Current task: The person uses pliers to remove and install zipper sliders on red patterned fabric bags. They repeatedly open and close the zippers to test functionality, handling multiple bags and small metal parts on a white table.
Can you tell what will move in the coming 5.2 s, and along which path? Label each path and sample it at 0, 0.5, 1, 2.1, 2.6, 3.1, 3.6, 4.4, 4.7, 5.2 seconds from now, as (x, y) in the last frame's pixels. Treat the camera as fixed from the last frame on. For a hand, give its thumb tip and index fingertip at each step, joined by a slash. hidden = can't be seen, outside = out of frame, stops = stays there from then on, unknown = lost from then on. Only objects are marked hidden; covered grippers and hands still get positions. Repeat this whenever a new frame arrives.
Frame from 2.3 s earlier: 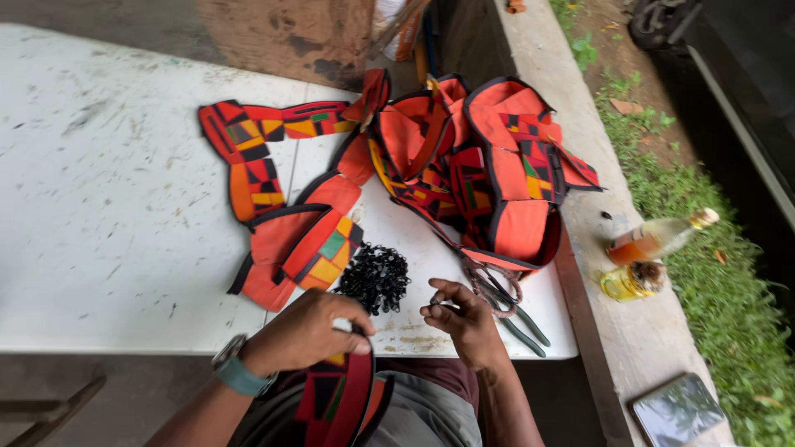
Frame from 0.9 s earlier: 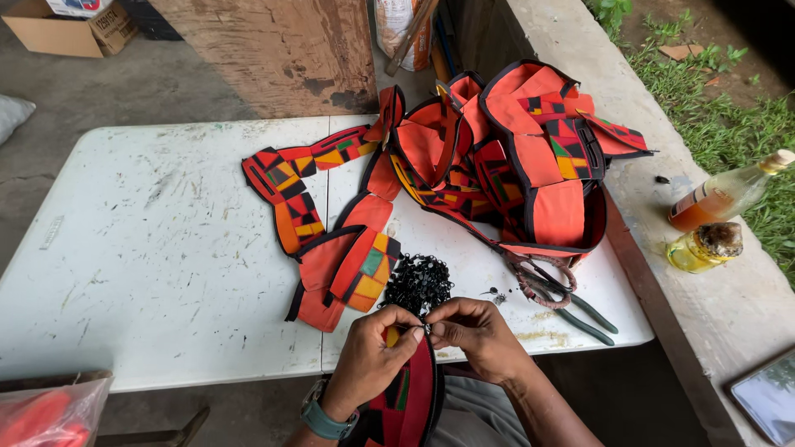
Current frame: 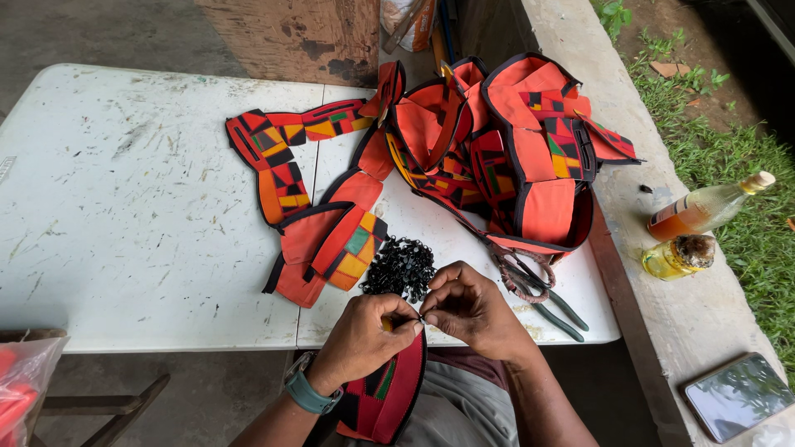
red patterned zippered fabric bag piece: (383, 387) (383, 388) (386, 388) (386, 384) (388, 351) (431, 369) (441, 376) (433, 376) (432, 376) (403, 362)
small black zipper slider: (421, 318) (424, 325) (422, 328) (411, 324) (296, 263) (421, 304) (419, 310) (427, 308) (429, 310) (418, 306)
left hand: (418, 329)/(414, 325) (420, 331)/(414, 331) (423, 331)/(417, 334) (403, 325)/(404, 327) (273, 260)/(283, 249) (409, 298)/(414, 299) (411, 299)/(418, 301) (417, 308)/(423, 306) (420, 310)/(427, 310) (411, 303)/(409, 305)
right hand: (429, 320)/(433, 291) (431, 327)/(435, 299) (431, 333)/(432, 303) (431, 355)/(435, 303) (470, 348)/(452, 338) (448, 313)/(446, 299) (449, 320)/(442, 286) (445, 322)/(429, 282) (442, 327)/(423, 288) (424, 322)/(411, 296)

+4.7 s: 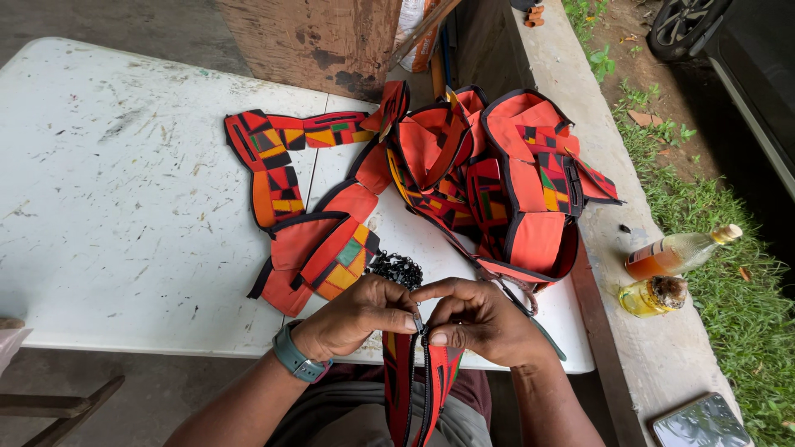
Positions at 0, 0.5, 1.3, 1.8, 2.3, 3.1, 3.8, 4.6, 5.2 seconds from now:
red patterned zippered fabric bag piece: (417, 391) (389, 374) (388, 370) (385, 348) (399, 372) (415, 355) (415, 371) (423, 379) (419, 387)
small black zipper slider: (419, 324) (408, 319) (410, 316) (385, 291) (365, 274) (419, 298) (431, 314) (440, 324) (438, 336)
left hand: (410, 324)/(416, 325) (401, 316)/(397, 317) (401, 315)/(401, 318) (369, 286)/(374, 288) (357, 264)/(363, 273) (411, 301)/(413, 307) (420, 313)/(422, 317) (427, 327)/(427, 327) (425, 339)/(425, 341)
right hand: (431, 342)/(414, 302) (414, 336)/(404, 309) (424, 325)/(426, 323) (435, 408)/(426, 349) (475, 330)/(470, 326) (430, 320)/(421, 282) (439, 329)/(431, 299) (449, 341)/(444, 308) (447, 352)/(436, 322)

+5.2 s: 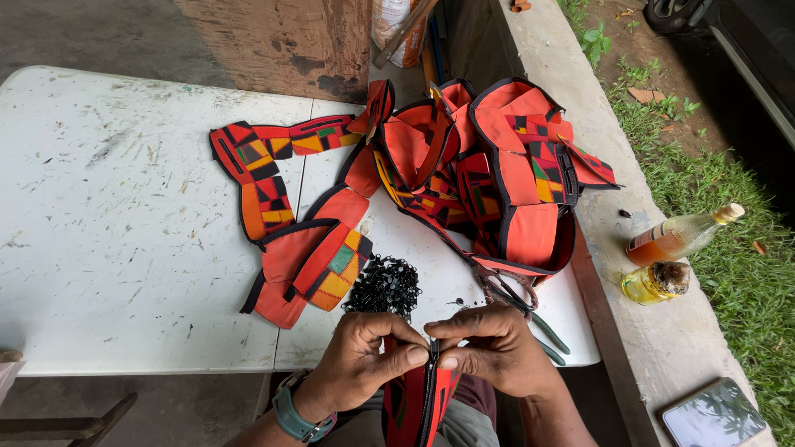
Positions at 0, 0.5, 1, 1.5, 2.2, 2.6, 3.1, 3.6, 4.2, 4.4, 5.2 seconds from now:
red patterned zippered fabric bag piece: (417, 404) (418, 399) (416, 405) (416, 407) (420, 404) (409, 412) (406, 416) (403, 404) (410, 417) (431, 428) (411, 402)
small black zipper slider: (435, 348) (431, 340) (432, 345) (430, 351) (434, 346) (433, 359) (431, 364) (425, 342) (448, 356) (489, 318) (437, 334)
left hand: (421, 353)/(421, 355) (416, 343)/(418, 344) (417, 351)/(417, 350) (419, 356)/(417, 356) (415, 347)/(418, 346) (415, 362)/(417, 363) (416, 375)/(413, 372) (412, 351)/(410, 347) (411, 382)/(420, 358) (420, 390)/(424, 380) (432, 344)/(424, 343)
right hand: (446, 364)/(433, 332) (444, 351)/(437, 323) (447, 360)/(439, 327) (443, 367)/(431, 335) (441, 355)/(436, 330) (446, 364)/(439, 341) (444, 365)/(435, 346) (438, 346)/(430, 325) (456, 361)/(460, 351) (498, 327)/(502, 319) (447, 343)/(452, 329)

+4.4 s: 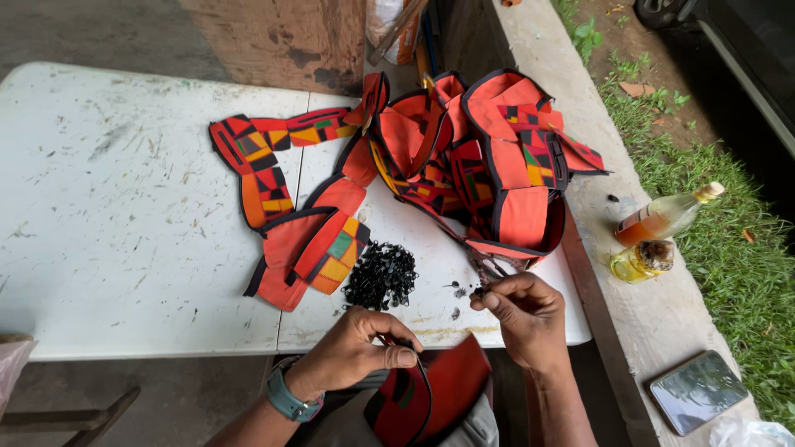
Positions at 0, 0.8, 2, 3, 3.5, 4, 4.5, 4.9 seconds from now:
red patterned zippered fabric bag piece: (425, 395) (406, 372) (400, 369) (386, 362) (398, 363) (400, 370) (391, 371) (393, 375)
small black zipper slider: (479, 293) (429, 307) (418, 322) (411, 309) (408, 302) (414, 308) (414, 317) (414, 317)
left hand: (414, 360)/(418, 352) (425, 317)/(418, 318) (408, 319)/(408, 318) (345, 270)/(356, 266) (399, 305)/(406, 308) (404, 310)/(408, 317) (402, 320)/(404, 321) (398, 321)/(408, 319)
right hand: (487, 300)/(491, 293) (439, 315)/(444, 301) (453, 359)/(447, 337) (472, 331)/(464, 322) (426, 317)/(423, 294) (422, 328)/(416, 287) (427, 331)/(421, 301) (428, 331)/(419, 305)

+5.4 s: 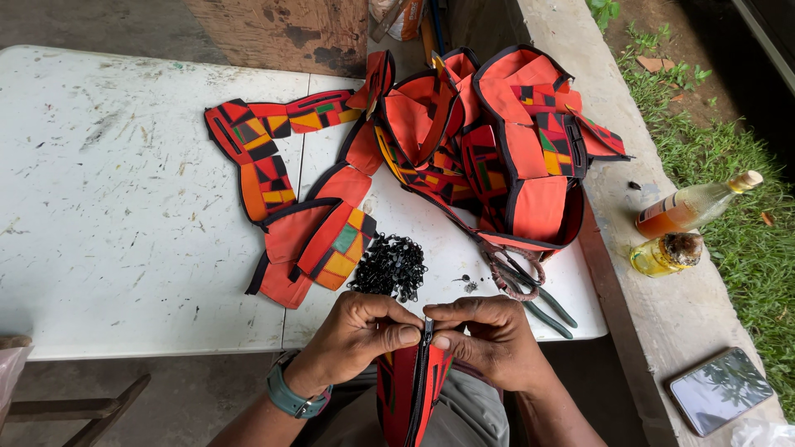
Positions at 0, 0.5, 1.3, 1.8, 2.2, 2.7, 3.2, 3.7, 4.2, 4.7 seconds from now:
red patterned zippered fabric bag piece: (412, 390) (413, 395) (411, 352) (404, 268) (405, 279) (401, 241) (396, 229) (396, 248) (387, 267) (412, 290)
small black zipper slider: (427, 330) (435, 343) (411, 275) (420, 242) (419, 257) (399, 299) (404, 275) (398, 299) (411, 301) (426, 262)
left hand: (413, 332)/(419, 329) (419, 338)/(422, 335) (397, 270)/(401, 272) (387, 209)/(403, 219) (392, 217)/(403, 221) (417, 204)/(413, 177) (419, 192)/(411, 162) (422, 241)/(410, 196) (411, 206)/(400, 198) (414, 228)/(419, 233)
right hand: (441, 342)/(432, 315) (445, 355)/(452, 345) (421, 290)/(421, 286) (434, 243)/(455, 220) (429, 259)/(454, 241) (403, 298)/(424, 279) (410, 276)/(428, 263) (407, 314)/(391, 303) (415, 295)/(418, 280) (439, 265)/(451, 242)

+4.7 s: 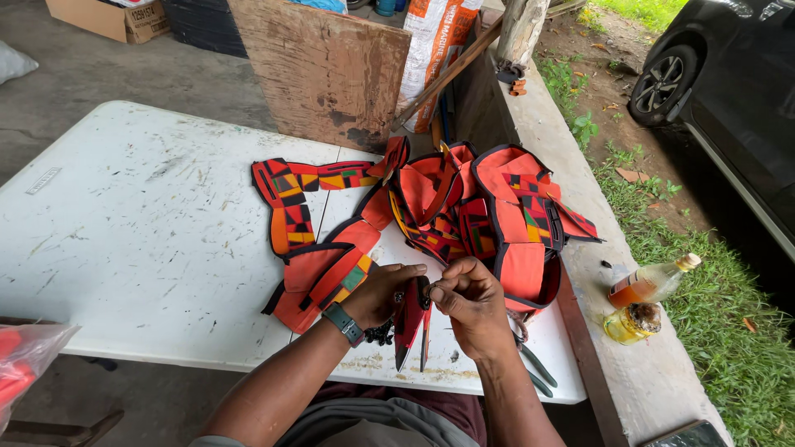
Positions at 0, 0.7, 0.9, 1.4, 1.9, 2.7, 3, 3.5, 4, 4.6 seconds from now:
red patterned zippered fabric bag piece: (411, 320) (412, 286) (395, 313) (357, 384) (375, 386) (388, 397) (389, 400) (402, 400) (403, 392) (397, 397)
small black zipper slider: (426, 292) (410, 324) hidden hidden hidden (420, 340) (418, 348) (420, 338) (423, 327) (425, 341)
left hand: (418, 269)/(421, 276) (427, 245)/(425, 236) (422, 265)/(417, 253) (377, 354)/(387, 335) (399, 356)/(403, 343) (417, 345)/(415, 343) (412, 350)/(411, 347) (400, 319)/(407, 318) (415, 328)/(418, 335) (417, 340)/(418, 344)
right hand: (437, 295)/(448, 277) (414, 329)/(417, 314) (419, 357)/(407, 345) outside/(379, 439) (409, 346)/(415, 340) (431, 347)/(436, 345) (456, 396)/(436, 362) (473, 356)/(472, 350) (434, 347)/(439, 325) (434, 357)/(431, 331)

